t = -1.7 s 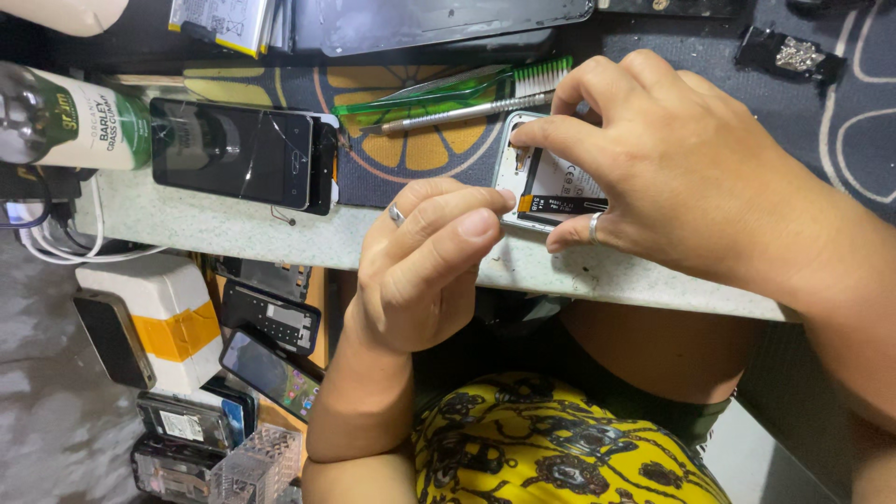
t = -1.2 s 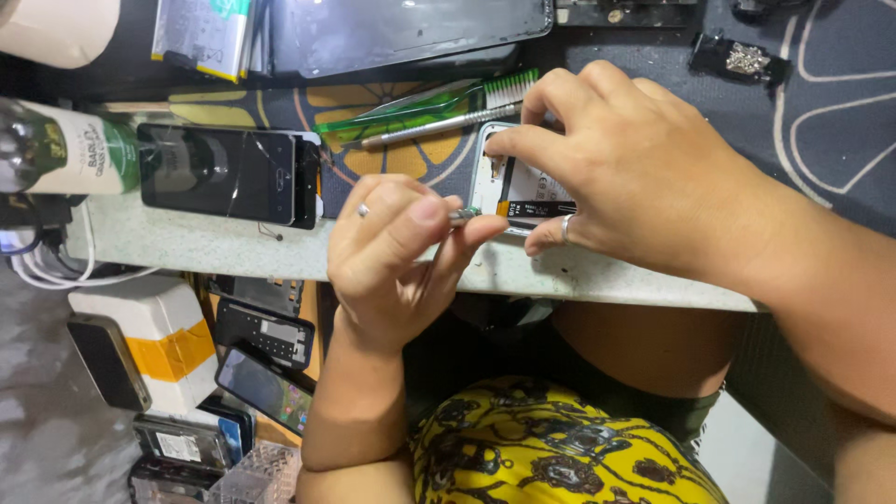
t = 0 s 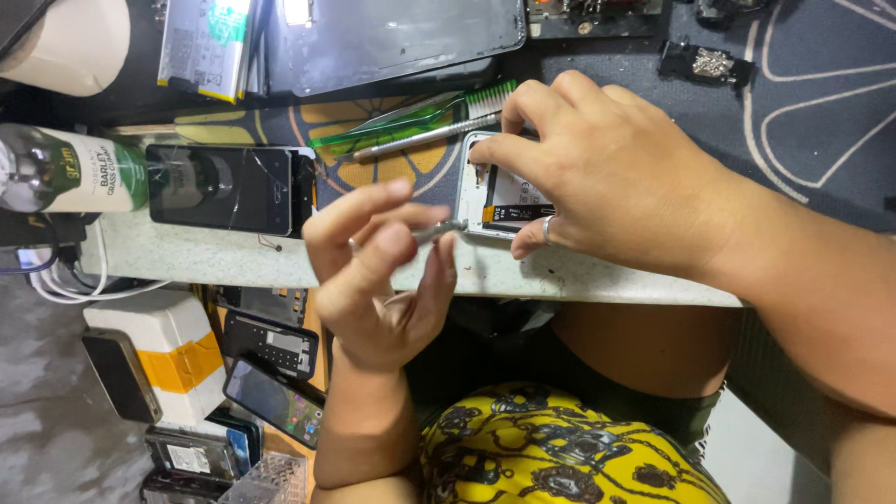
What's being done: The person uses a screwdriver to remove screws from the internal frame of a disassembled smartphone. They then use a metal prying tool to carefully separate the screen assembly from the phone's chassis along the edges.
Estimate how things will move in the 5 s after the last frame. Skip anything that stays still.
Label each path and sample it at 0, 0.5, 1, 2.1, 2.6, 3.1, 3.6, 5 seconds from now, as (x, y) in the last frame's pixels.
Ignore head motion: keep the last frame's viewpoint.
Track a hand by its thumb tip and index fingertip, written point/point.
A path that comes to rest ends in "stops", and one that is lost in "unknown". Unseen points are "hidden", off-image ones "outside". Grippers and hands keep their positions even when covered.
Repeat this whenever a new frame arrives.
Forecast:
silver screwdriver with red cap: (431, 232) (425, 230) (408, 223) (432, 232) (427, 237) (409, 223) (398, 220) (401, 176)
left hand: (453, 231)/(389, 221) (455, 234)/(376, 214) (446, 223)/(357, 195) (453, 230)/(399, 226) (458, 229)/(394, 220) (448, 217)/(355, 201) (437, 214)/(333, 205) (415, 171)/(347, 110)
right hand: (524, 252)/(482, 149) (511, 202)/(500, 144) (508, 216)/(486, 181) (508, 221)/(487, 189) stops

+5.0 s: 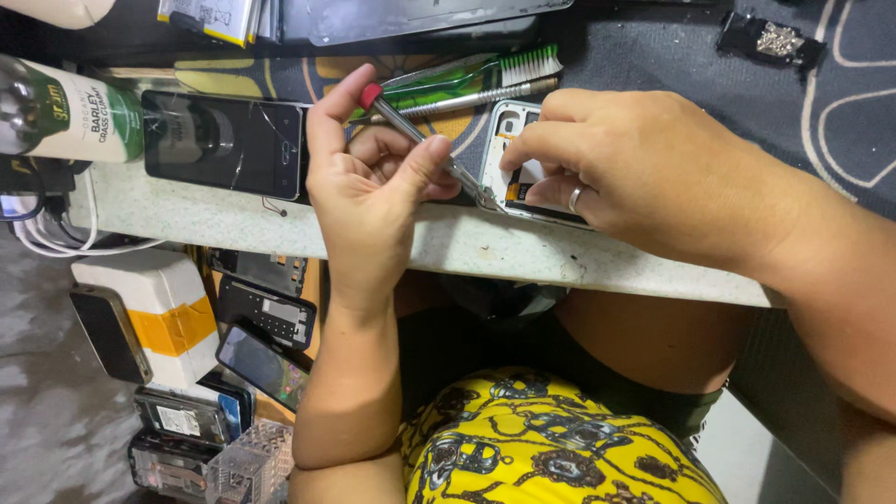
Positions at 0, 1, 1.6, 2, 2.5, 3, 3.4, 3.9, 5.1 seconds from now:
silver screwdriver with red cap: (424, 146) (415, 149) (424, 150) (417, 150) (412, 200) (450, 210) (442, 204) (471, 228) (470, 207)
left hand: (441, 140)/(371, 70) (424, 149)/(356, 77) (440, 147)/(372, 76) (428, 152)/(361, 81) (438, 207)/(337, 179) (464, 213)/(414, 191) (461, 209)/(404, 178) (517, 226)/(495, 222) (484, 220)/(436, 189)

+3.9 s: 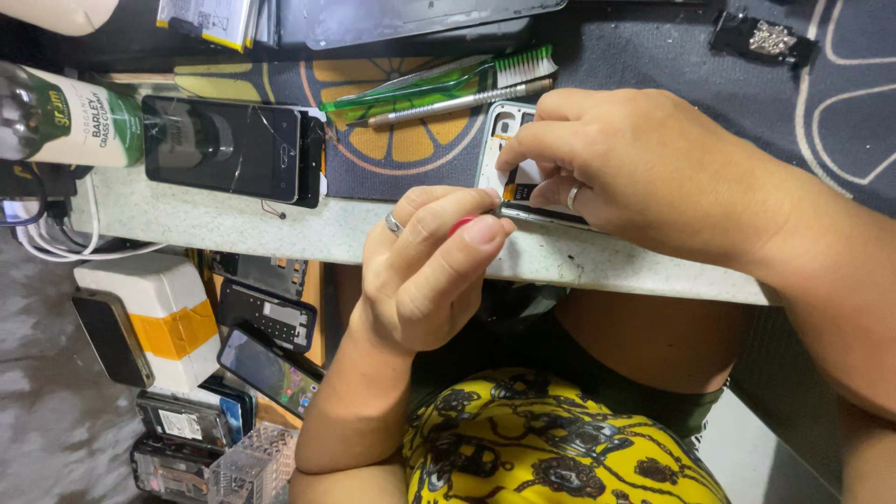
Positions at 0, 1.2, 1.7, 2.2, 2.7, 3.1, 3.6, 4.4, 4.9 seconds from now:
silver screwdriver with red cap: (465, 224) (464, 203) (470, 203) (467, 207) (452, 204) (432, 200) (409, 195) (426, 171) (468, 164)
opened white smartphone with exposed battery: (584, 172) (589, 165) (587, 166) (591, 175) (600, 177) stops
left hand: (511, 221)/(488, 218) (479, 216)/(429, 185) (482, 208)/(443, 198) (481, 209)/(441, 189) (489, 214)/(416, 183) (467, 198)/(379, 178) (455, 197)/(316, 187) (466, 166)/(370, 163) (480, 165)/(444, 131)
right hand: (540, 198)/(513, 165) (538, 191)/(509, 164) (529, 188)/(503, 157) (528, 177)/(509, 149) (567, 153)/(512, 141) (532, 171)/(507, 151) (533, 195)/(508, 180) (533, 153)/(515, 132) (535, 160)/(513, 135)

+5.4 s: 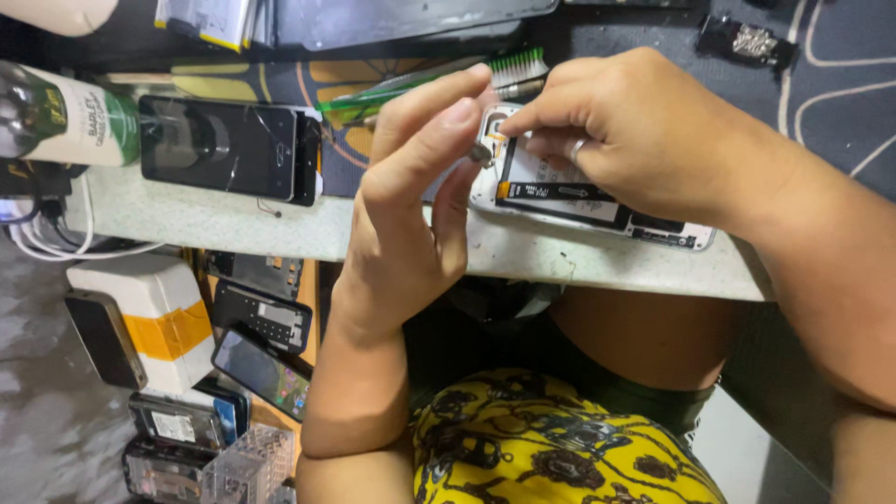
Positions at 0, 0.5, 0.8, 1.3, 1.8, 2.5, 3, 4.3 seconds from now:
silver screwdriver with red cap: (475, 151) (468, 144) (461, 143) (469, 141) (464, 141) (410, 136) (434, 141) (409, 143)
opened white smartphone with exposed battery: (592, 176) (590, 178) (592, 175) (595, 176) (595, 177) (594, 175) (597, 176) (622, 169)
left hand: (485, 153)/(449, 113) (501, 146)/(438, 103) (490, 145)/(432, 108) (491, 147)/(436, 99) (487, 142)/(430, 101) (455, 135)/(346, 99) (471, 135)/(381, 97) (435, 145)/(327, 117)
right hand: (533, 161)/(507, 128) (532, 158)/(504, 124) (533, 149)/(506, 124) (530, 149)/(506, 126) (530, 153)/(506, 130) (543, 156)/(509, 131) (530, 165)/(511, 137) (534, 174)/(532, 159)

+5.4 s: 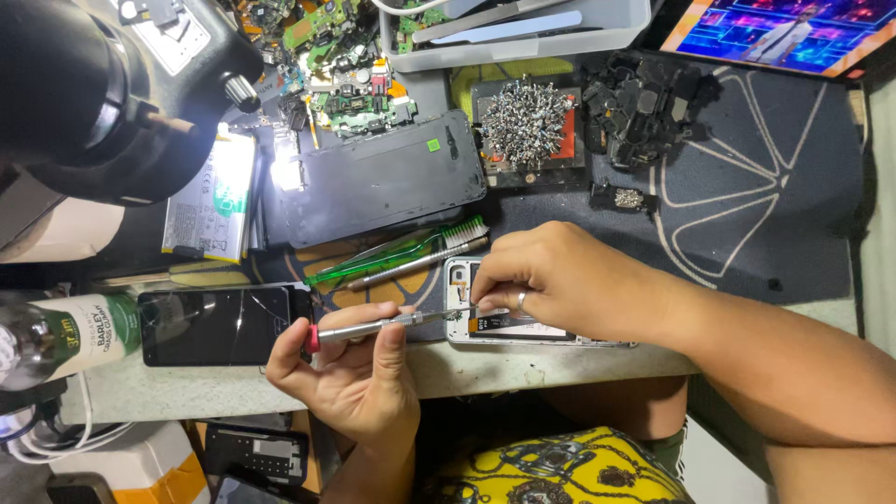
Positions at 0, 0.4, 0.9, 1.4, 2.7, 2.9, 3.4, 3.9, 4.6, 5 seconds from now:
silver screwdriver with red cap: (379, 326) (384, 322) (379, 324) (377, 334) (380, 334) (380, 332) (374, 338) (369, 333) (346, 338) (355, 351)
right hand: (488, 309)/(482, 297) (488, 308)/(474, 295) (507, 254)/(483, 245) (569, 127)/(558, 102) (584, 91)/(578, 98) (593, 93)/(583, 108) (612, 76)/(606, 92) (511, 235)/(513, 226) (458, 320)/(457, 297) (465, 323)/(455, 299)

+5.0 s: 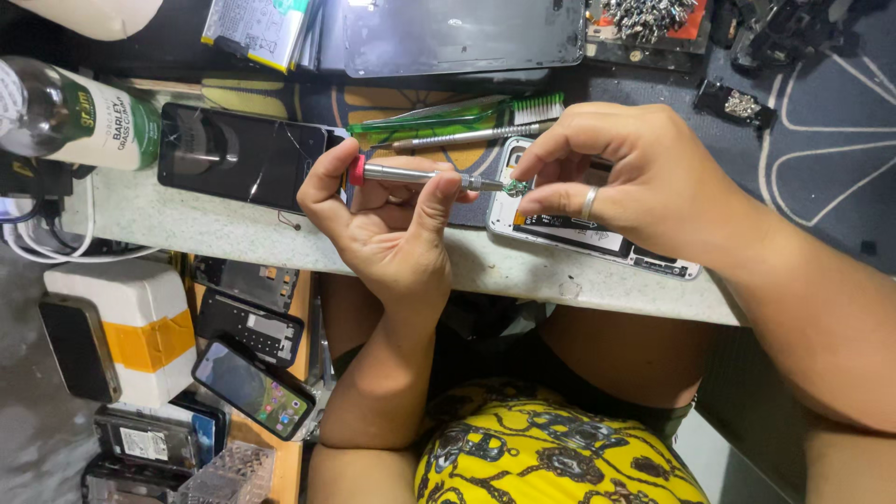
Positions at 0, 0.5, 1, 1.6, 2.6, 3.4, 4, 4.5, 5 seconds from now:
silver screwdriver with red cap: (431, 178) (451, 169) (463, 184) (437, 191) (425, 187) stops
opened white smartphone with exposed battery: (595, 209) (595, 209) (595, 209) (595, 209) (660, 220) (723, 31) (689, 59) (867, 34) (683, 98)
left hand: (448, 178)/(364, 153) (449, 169)/(365, 141) (453, 193)/(423, 199) (407, 209)/(403, 210) (581, 257)/(613, 203) (705, 142)/(655, 64) (686, 125)/(663, 87) (695, 202)/(694, 108) (598, 66)/(612, 6)
right hand: (532, 207)/(527, 179) (625, 77)/(615, 77) (715, 28)/(724, 42) (757, 12)/(744, 76) outside/(736, 23) (777, 45)/outside (732, 45)/outside outside (630, 133)/outside

